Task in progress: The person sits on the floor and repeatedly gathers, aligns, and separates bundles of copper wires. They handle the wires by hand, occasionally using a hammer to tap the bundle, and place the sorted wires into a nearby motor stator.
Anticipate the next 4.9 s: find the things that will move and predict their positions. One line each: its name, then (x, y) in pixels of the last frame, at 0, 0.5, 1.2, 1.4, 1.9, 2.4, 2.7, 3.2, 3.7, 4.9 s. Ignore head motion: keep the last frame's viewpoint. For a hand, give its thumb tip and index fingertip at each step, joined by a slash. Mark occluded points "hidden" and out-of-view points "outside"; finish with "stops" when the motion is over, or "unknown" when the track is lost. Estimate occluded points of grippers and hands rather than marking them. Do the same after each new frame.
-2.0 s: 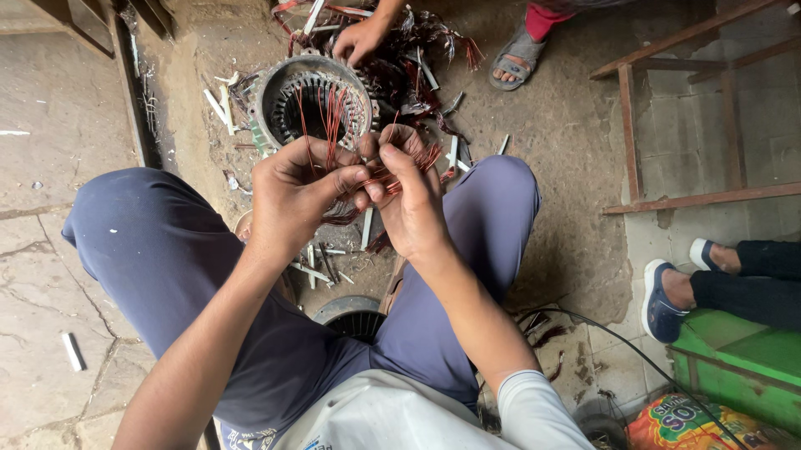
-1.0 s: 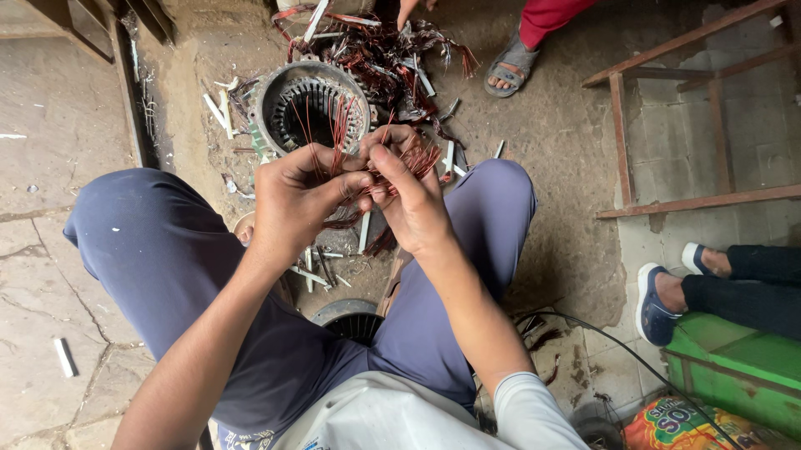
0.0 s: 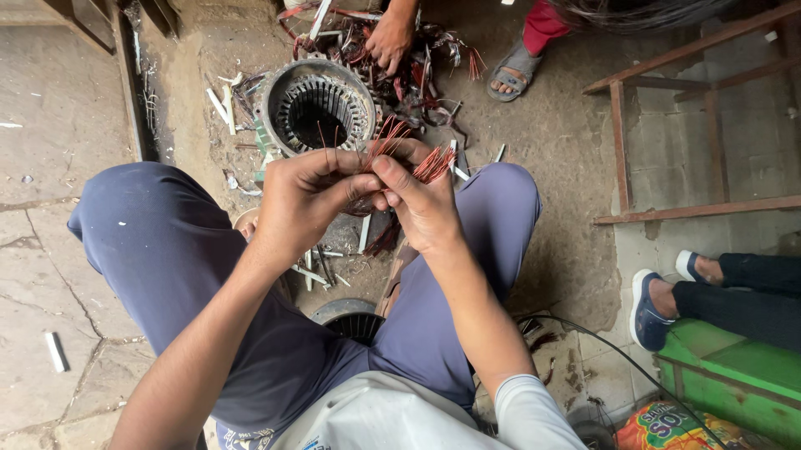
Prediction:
left hand: (367, 180)/(371, 169) (362, 172)/(362, 158) (359, 171)/(352, 160) (362, 173)/(358, 163) (365, 171)/(354, 156) (361, 169)/(349, 161) (361, 165)/(348, 155) (361, 170)/(352, 162) (366, 172)/(361, 160) (366, 167)/(374, 150)
right hand: (384, 162)/(375, 147) (387, 153)/(381, 144) (391, 149)/(382, 140) (385, 153)/(374, 140) (392, 148)/(381, 138) (387, 151)/(385, 146) (394, 147)/(382, 139) (381, 155)/(383, 151) (390, 153)/(375, 132) (408, 134)/(394, 130)

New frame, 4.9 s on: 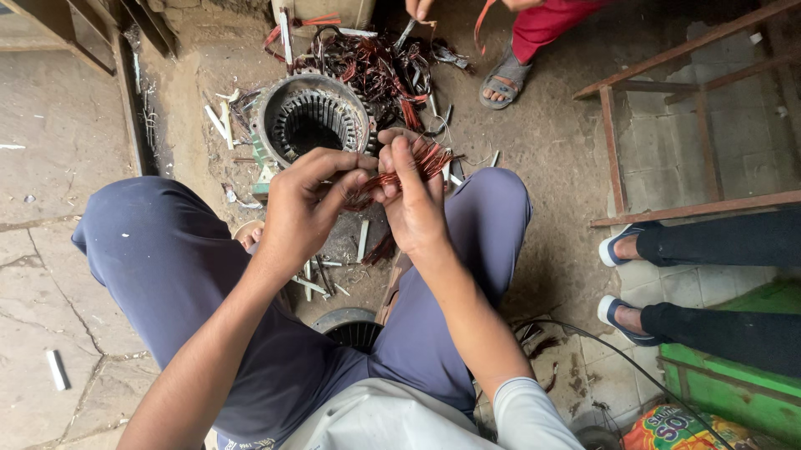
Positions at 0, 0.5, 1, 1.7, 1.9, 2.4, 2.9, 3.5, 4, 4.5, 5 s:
copper wire bundle: (398, 175) (393, 179) (392, 176) (296, 210) (286, 216) (301, 229) (292, 220) (316, 195) (345, 228) (361, 194) (342, 248)
left hand: (360, 175)/(367, 158) (360, 173)/(362, 163) (376, 187)/(377, 206) (259, 129)/(288, 155) (222, 126)/(256, 154) (265, 142)/(290, 187) (264, 142)/(286, 158) (324, 162)/(333, 171) (357, 208)/(341, 197) (371, 175)/(367, 188) (353, 159)/(355, 182)
right hand: (401, 142)/(387, 139) (392, 151)/(380, 149) (457, 125)/(432, 161) (339, 203)/(320, 201) (328, 256)/(313, 262) (322, 262)/(303, 272) (320, 239)/(319, 227) (337, 240)/(333, 222) (368, 227)/(371, 235) (373, 222)/(367, 215) (339, 260)/(343, 245)

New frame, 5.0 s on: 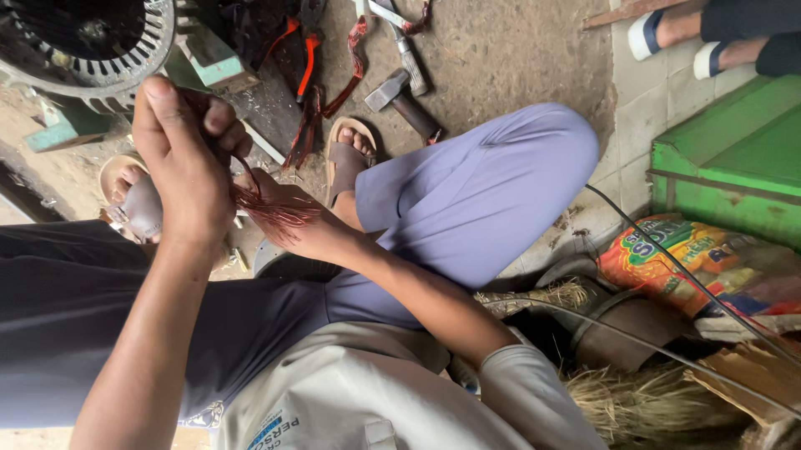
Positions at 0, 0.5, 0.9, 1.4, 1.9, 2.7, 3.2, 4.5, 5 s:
copper wire bundle: (250, 188) (278, 95) (305, 76) (326, 72) stops
tied copper wire bundle: (355, 44) (355, 44) (365, 68) (365, 66) outside (305, 45) outside (135, 116) (173, 166)
white insulation sleeve: (362, 8) (362, 8) outside outside outside (261, 148) (182, 170) (60, 166) (60, 166)
left hand: (153, 85)/(192, 120) (383, 88)/(368, 79) (351, 105)/(349, 93) (333, 62)/(332, 35) (312, 20)/outside (227, 152)/(250, 199) (162, 187)/(149, 206) (44, 12)/(80, 39) outside/(77, 91)
right hand: (249, 214)/(245, 192) (660, 43)/(656, 19) (356, 39)/(370, 15) (373, 5)/(374, 8) (364, 5)/outside (260, 118)/(252, 112) outside (217, 208)/(200, 157) (233, 196)/(248, 201)

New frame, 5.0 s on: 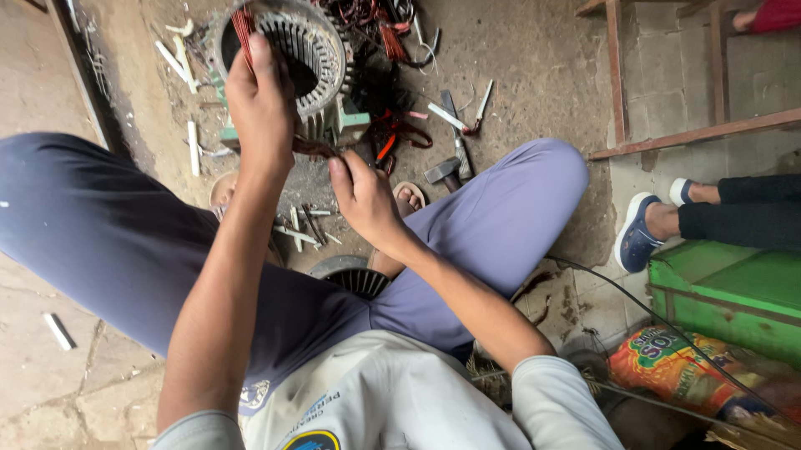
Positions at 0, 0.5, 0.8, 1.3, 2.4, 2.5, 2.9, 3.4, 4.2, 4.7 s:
tied copper wire bundle: (300, 140) (302, 135) (323, 122) (318, 107) (310, 115) (343, 155) (358, 134) (382, 130) (361, 190) (349, 197)
left hand: (255, 43)/(280, 75) (274, 27)/(297, 53) (295, 37)/(332, 72) (298, 31)/(326, 47) (339, 111)/(325, 75) (349, 155)/(337, 139) (352, 172)/(347, 172) (364, 228)/(356, 201) (349, 172)/(353, 160) (344, 188)/(345, 176)
right hand: (332, 167)/(336, 180) (322, 173)/(327, 184) (343, 152)/(334, 175) (343, 145)/(340, 172) (353, 151)/(356, 150) (353, 171)/(365, 162) (392, 145)/(398, 107) (384, 176)/(383, 184) (375, 204)/(367, 207) (370, 233)/(363, 194)

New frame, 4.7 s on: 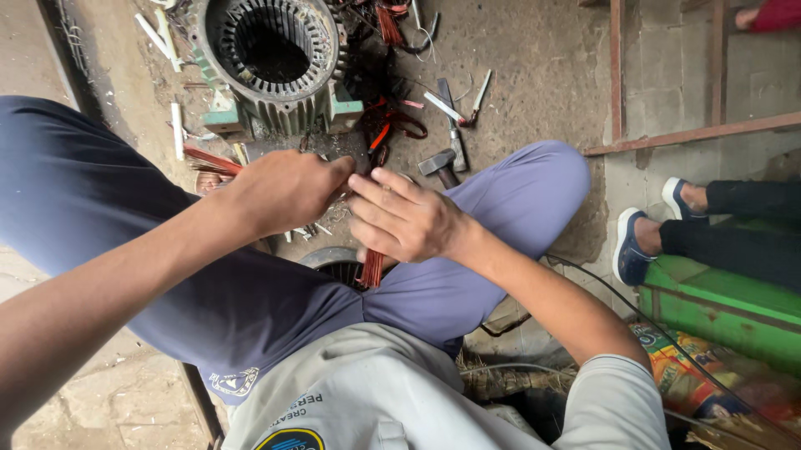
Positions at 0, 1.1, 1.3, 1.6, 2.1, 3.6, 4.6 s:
tied copper wire bundle: (344, 194) (355, 182) (357, 181) (330, 183) (347, 192) (359, 128) (383, 141)
left hand: (339, 183)/(341, 170) (335, 164)/(343, 146) (329, 172)/(337, 156) (332, 185)/(333, 171) (334, 208)/(320, 181) (328, 94)/(314, 79) (322, 105)/(310, 81)
right hand: (365, 232)/(360, 192) (390, 187)/(373, 191) (389, 176)/(374, 183) (371, 192)/(360, 169) (379, 202)/(369, 208) (370, 157)/(373, 167) (392, 160)/(381, 178)

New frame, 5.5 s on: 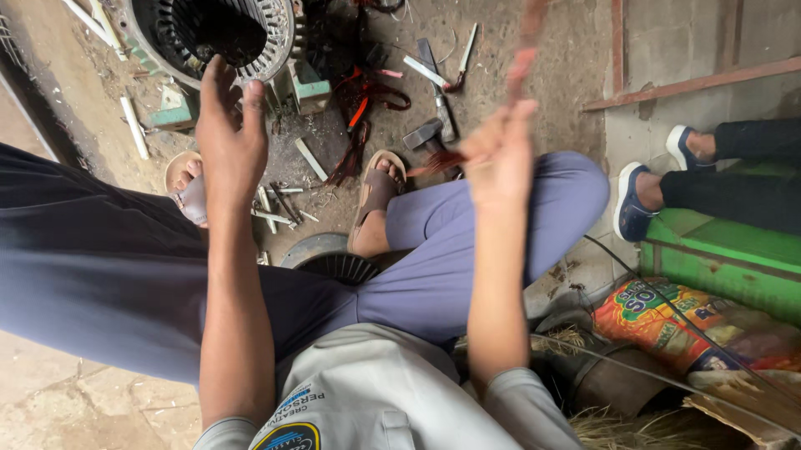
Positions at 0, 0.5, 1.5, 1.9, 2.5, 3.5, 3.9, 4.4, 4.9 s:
tied copper wire bundle: (513, 94) (450, 146) (335, 156) (345, 167) (435, 133) (397, 148) (336, 166) (474, 129) (355, 153)
left hand: (260, 86)/(219, 63) (267, 77)/(273, 73) (327, 107)/(327, 105) (343, 108)/(358, 125) (287, 113)/(279, 97) (301, 144)/(283, 144) (328, 130)/(330, 147) (326, 112)/(320, 101) (318, 102)/(312, 101)
right hand: (516, 106)/(482, 129) (434, 140)/(419, 143) (339, 198)/(348, 193) (343, 197)/(329, 197) (414, 136)/(399, 144) (367, 152)/(353, 167) (342, 183)/(339, 207) (438, 131)/(415, 147) (359, 151)/(349, 176)

